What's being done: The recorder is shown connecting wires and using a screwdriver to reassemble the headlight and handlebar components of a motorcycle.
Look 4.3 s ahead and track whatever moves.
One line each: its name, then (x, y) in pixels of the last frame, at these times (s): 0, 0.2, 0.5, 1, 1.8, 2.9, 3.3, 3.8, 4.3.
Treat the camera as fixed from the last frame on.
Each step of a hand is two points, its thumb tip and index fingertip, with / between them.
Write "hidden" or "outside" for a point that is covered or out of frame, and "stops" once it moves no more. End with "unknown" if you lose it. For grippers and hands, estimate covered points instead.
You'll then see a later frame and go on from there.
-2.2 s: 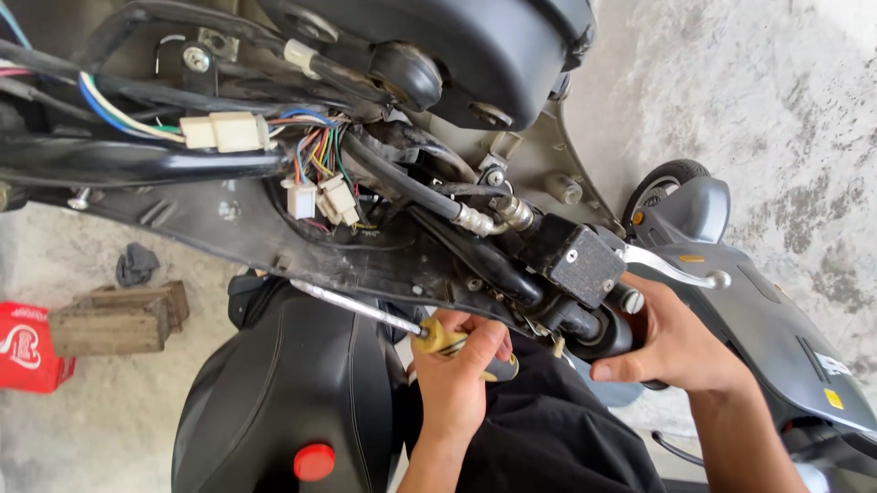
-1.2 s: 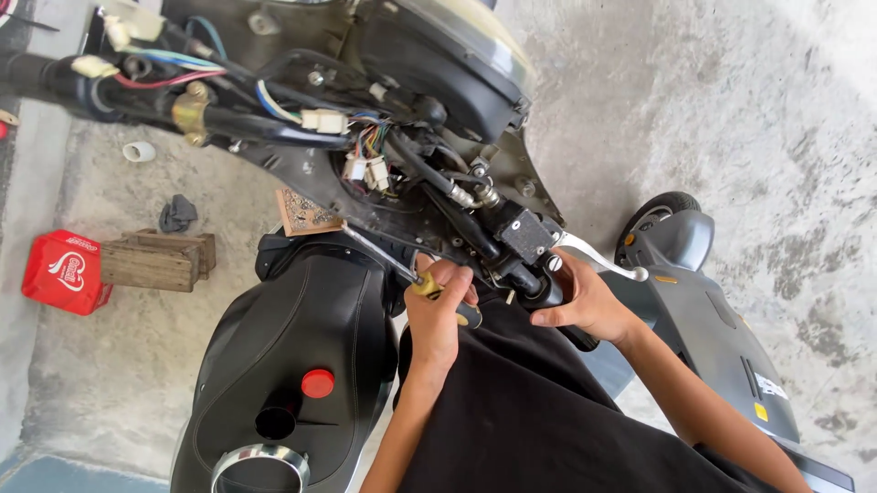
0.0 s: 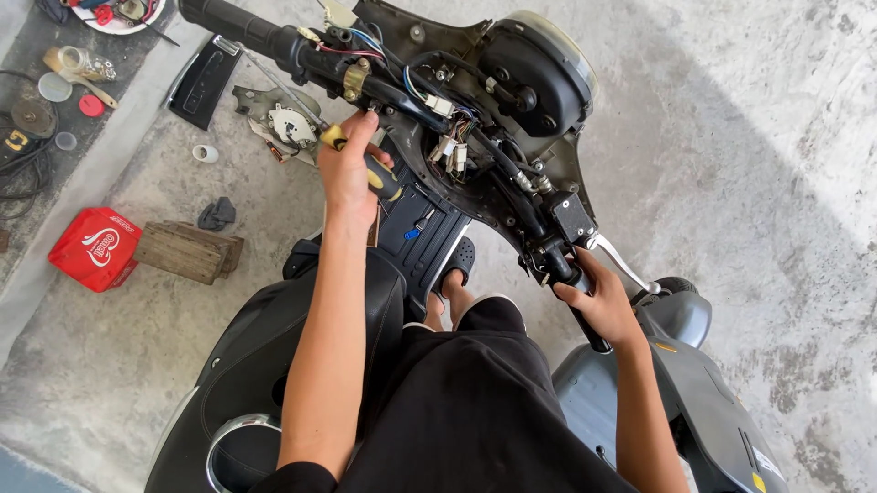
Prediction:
yellow and black screwdriver: (333, 137) (307, 132) (326, 133) (335, 143) (340, 146) (334, 228) (335, 227) (328, 218) (329, 146)
left hand: (371, 118)/(369, 119) (348, 109)/(347, 108) (367, 111)/(358, 98) (369, 121)/(363, 118) (364, 123)/(357, 118) (335, 262)/(323, 224) (335, 260)/(324, 222) (325, 248)/(309, 215) (307, 177)/(312, 129)
right hand: (561, 292)/(565, 256) (565, 285)/(615, 258) (448, 273)/(442, 248) (433, 166)/(388, 170) (424, 170)/(396, 177) (399, 146)/(370, 139) (397, 146)/(362, 141) (394, 149)/(358, 145) (390, 150)/(366, 150)

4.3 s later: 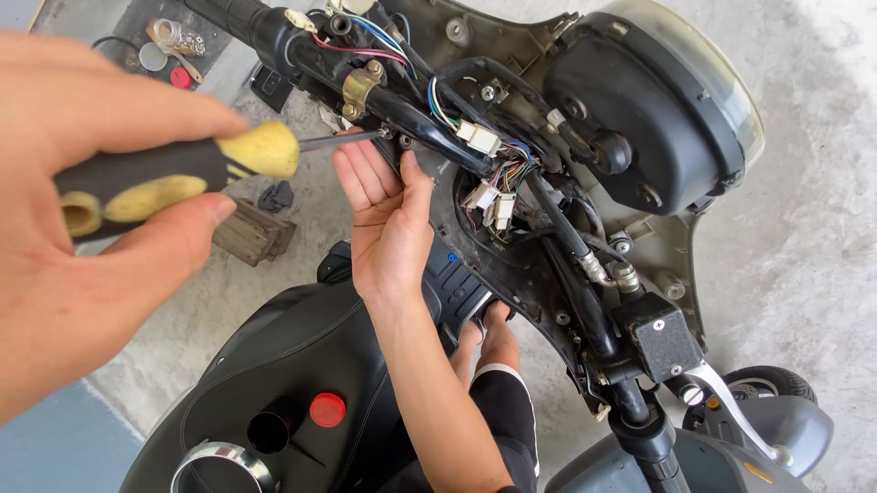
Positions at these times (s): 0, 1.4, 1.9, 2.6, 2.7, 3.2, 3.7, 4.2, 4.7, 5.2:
yellow and black screwdriver: (260, 151) (353, 178) (400, 125) (421, 141) (423, 131) (427, 144) (418, 154) (385, 143) (282, 170) (367, 296)
left hand: (209, 198)/(224, 117) (383, 198)/(367, 193) (420, 135)/(407, 122) (417, 150)/(413, 122) (426, 147)/(420, 127) (419, 152)/(419, 136) (423, 159)/(424, 141) (422, 137)/(405, 141) (344, 152)/(341, 165) (422, 286)/(429, 267)
right hand: (415, 159)/(384, 152) (421, 164)/(372, 150) (439, 156)/(403, 148) (445, 162)/(416, 155) (445, 161)/(417, 156) (448, 164)/(416, 152) (443, 167)/(416, 154) (442, 167)/(419, 154) (424, 233)/(421, 199) (815, 417)/(812, 323)

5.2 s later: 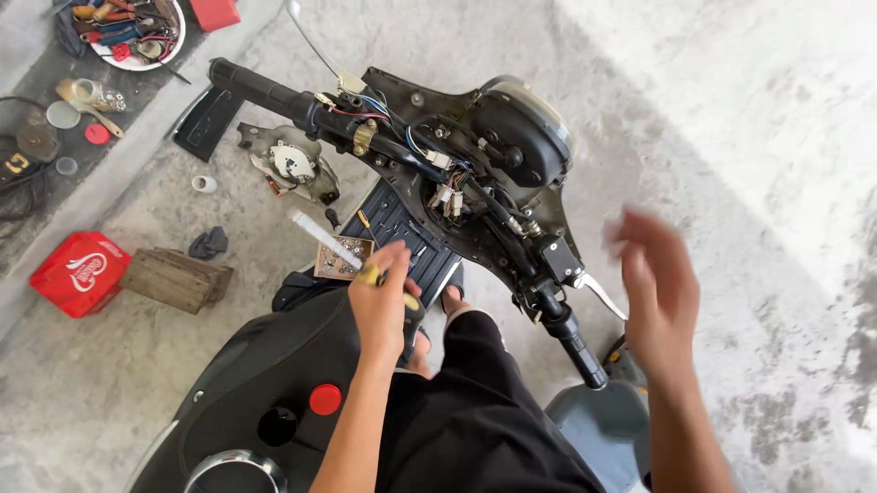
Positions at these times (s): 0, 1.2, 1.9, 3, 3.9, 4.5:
yellow and black screwdriver: (367, 274) (448, 109) (440, 109) (444, 119) (434, 121) (419, 174)
round headlight with black housing: (522, 131) (558, 97) (549, 96) (551, 107) (554, 104) (550, 116)
left hand: (409, 257)/(409, 246) (469, 114)/(460, 113) (455, 105)/(448, 103) (458, 114)/(449, 115) (461, 123)/(437, 116) (418, 186)/(411, 154)
right hand: (632, 252)/(627, 214) (553, 73)/(505, 69) (550, 74)/(496, 68) (543, 80)/(498, 71) (548, 76)/(500, 71) (549, 87)/(496, 80)

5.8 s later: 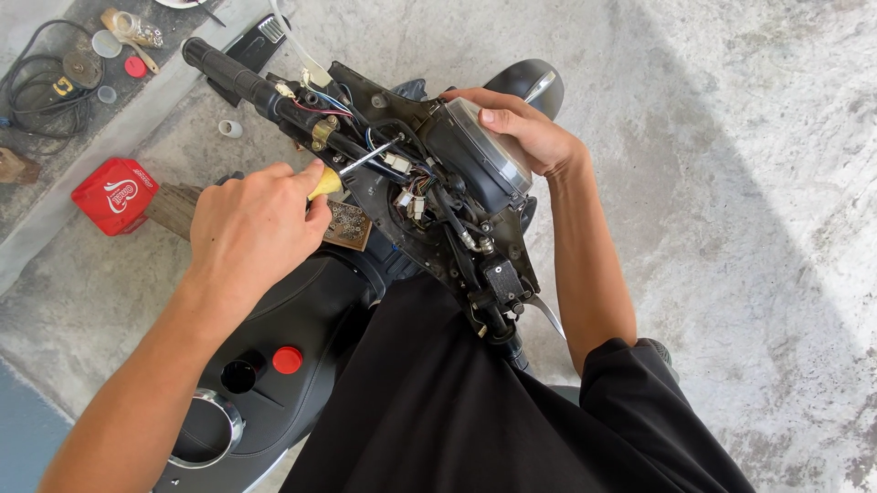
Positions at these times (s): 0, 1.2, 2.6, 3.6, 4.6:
yellow and black screwdriver: (326, 181) (361, 124) (364, 121) (381, 135) hidden
left hand: (316, 199)/(320, 166) (386, 159)/(361, 86) (407, 154)/(343, 74) (385, 144)/(338, 149) (395, 155)/(345, 146)

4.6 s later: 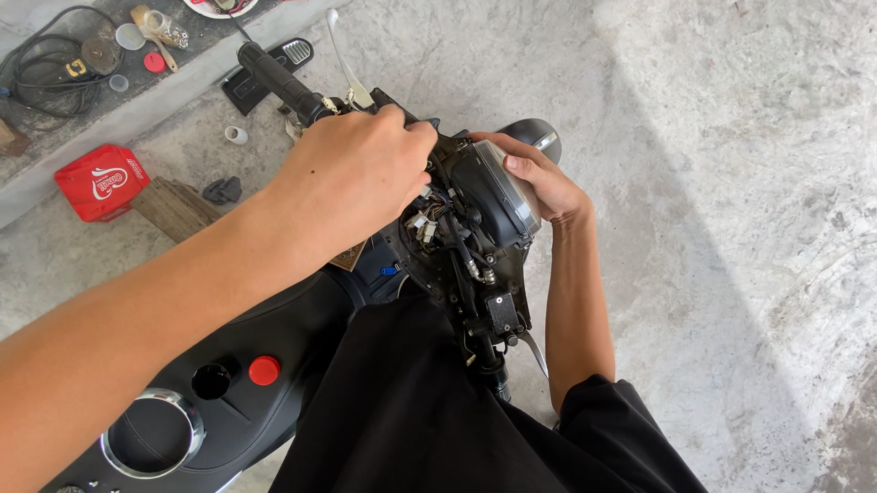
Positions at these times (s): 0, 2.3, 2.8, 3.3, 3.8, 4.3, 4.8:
yellow and black screwdriver: hidden hidden hidden (351, 337) (514, 297) (500, 317) (514, 318)
round headlight with black housing: (496, 193) (468, 194) stops
right hand: (507, 159)/(472, 137) (418, 383)/(420, 387) (534, 317)/(521, 329) (557, 319)/(535, 313) (513, 324)/(493, 279) (471, 316)/(464, 284) (479, 311)/(474, 269)

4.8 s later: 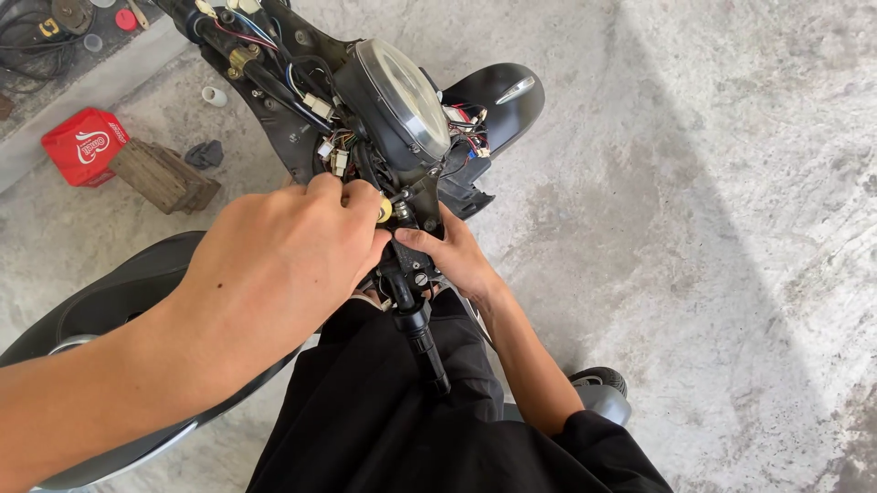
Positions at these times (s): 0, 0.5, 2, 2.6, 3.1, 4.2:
yellow and black screwdriver: (381, 208) (387, 208) (366, 212) (385, 202) (386, 194) (349, 239)
left hand: (371, 243)/(335, 229) (375, 252)/(361, 215) (371, 238)/(320, 225) (355, 247)/(373, 204) (371, 220)/(334, 207) (332, 308)/(333, 253)
right hand: (400, 235)/(406, 197) (402, 234)/(406, 203) (433, 286)/(422, 267) (439, 284)/(438, 268) (412, 259)/(417, 244) (451, 325)/(429, 323)

